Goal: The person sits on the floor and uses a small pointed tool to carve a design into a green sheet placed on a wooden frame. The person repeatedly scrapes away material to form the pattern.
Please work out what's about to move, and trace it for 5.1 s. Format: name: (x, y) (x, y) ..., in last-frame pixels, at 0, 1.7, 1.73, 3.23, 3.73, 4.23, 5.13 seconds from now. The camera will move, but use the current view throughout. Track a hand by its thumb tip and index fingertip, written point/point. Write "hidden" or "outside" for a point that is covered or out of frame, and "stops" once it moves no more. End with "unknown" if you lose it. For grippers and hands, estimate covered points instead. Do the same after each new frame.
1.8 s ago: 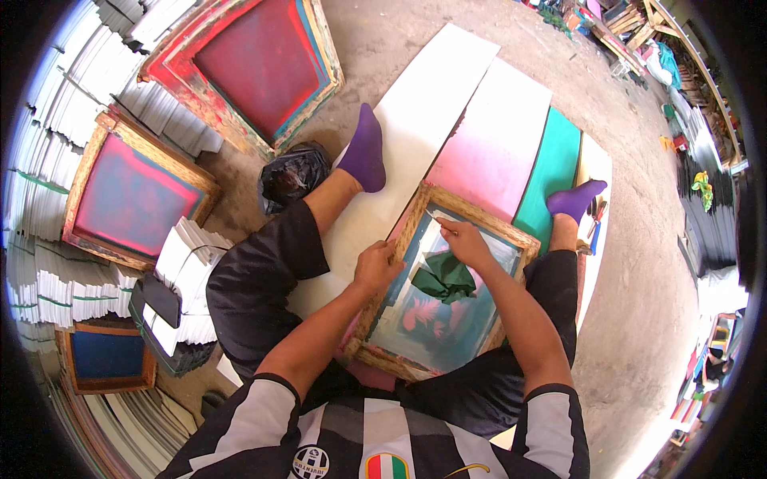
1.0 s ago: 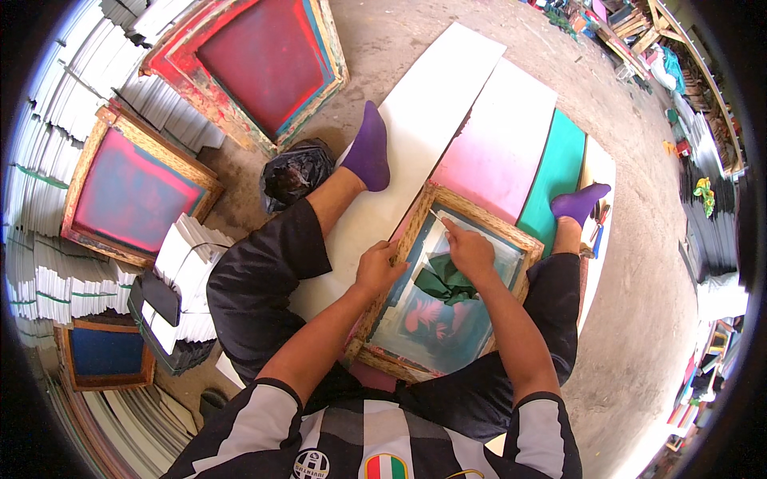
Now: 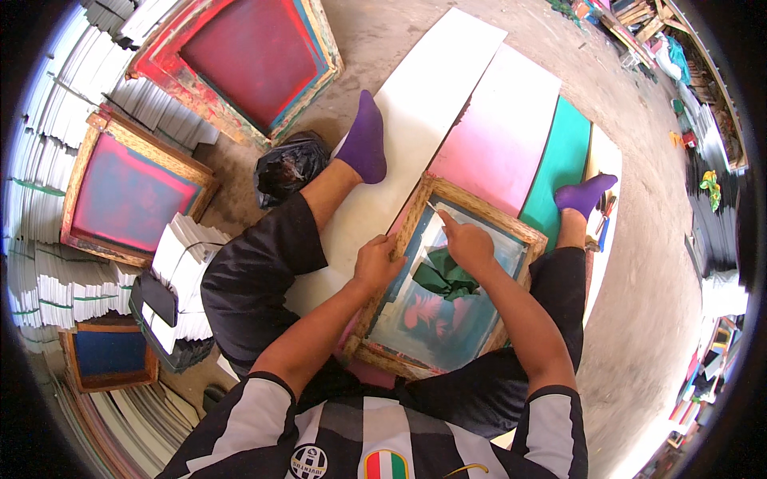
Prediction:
small pointed metal tool: (436, 211) (439, 216) (438, 216) (432, 222) (431, 225) (428, 226) (433, 222)
right hand: (449, 233)/(442, 212) (437, 224)/(437, 212) (437, 223)/(436, 212) (440, 241)/(436, 225) (435, 243)/(434, 224) (431, 239)/(430, 223) (441, 239)/(438, 224)

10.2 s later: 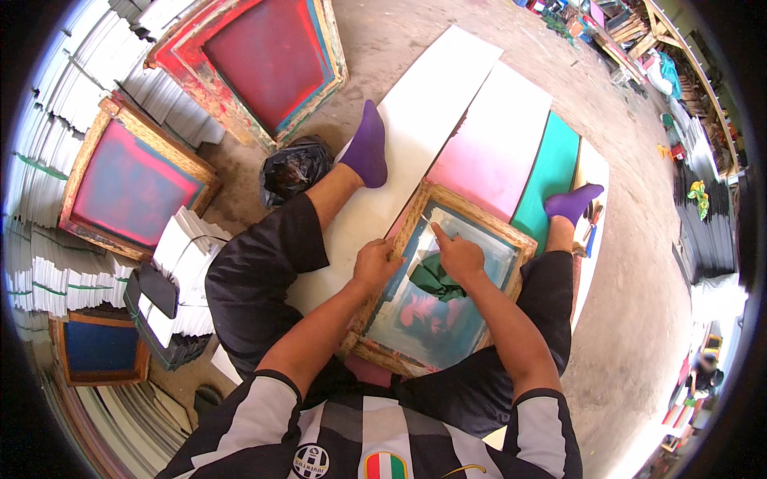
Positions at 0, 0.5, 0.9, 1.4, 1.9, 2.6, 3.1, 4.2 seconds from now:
right hand: (442, 245)/(436, 225) (436, 243)/(432, 226) (438, 235)/(430, 220) (439, 228)/(434, 221) (436, 242)/(432, 229) (430, 247)/(425, 226) (434, 242)/(428, 227) (437, 248)/(433, 234)

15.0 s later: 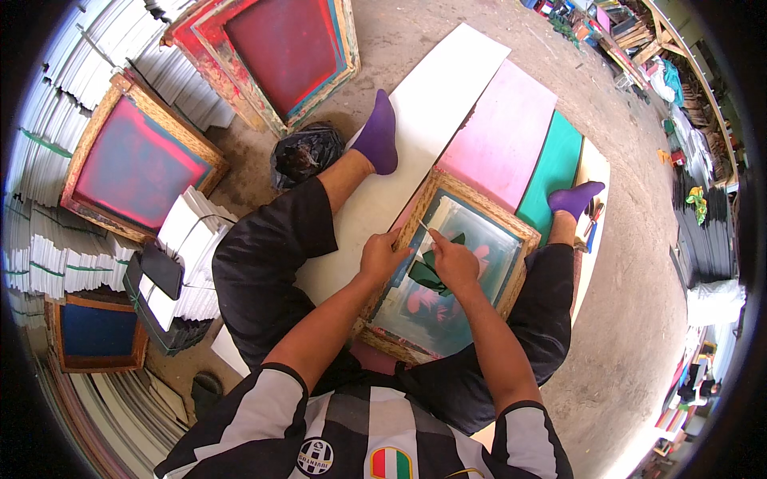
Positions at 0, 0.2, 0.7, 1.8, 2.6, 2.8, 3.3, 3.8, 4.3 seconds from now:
right hand: (435, 247)/(432, 233) (436, 246)/(431, 231) (436, 248)/(430, 230) (434, 240)/(430, 225) (435, 247)/(435, 234) (433, 250)/(431, 237) (434, 252)/(431, 237) (424, 257)/(426, 243) (426, 251)/(425, 236)

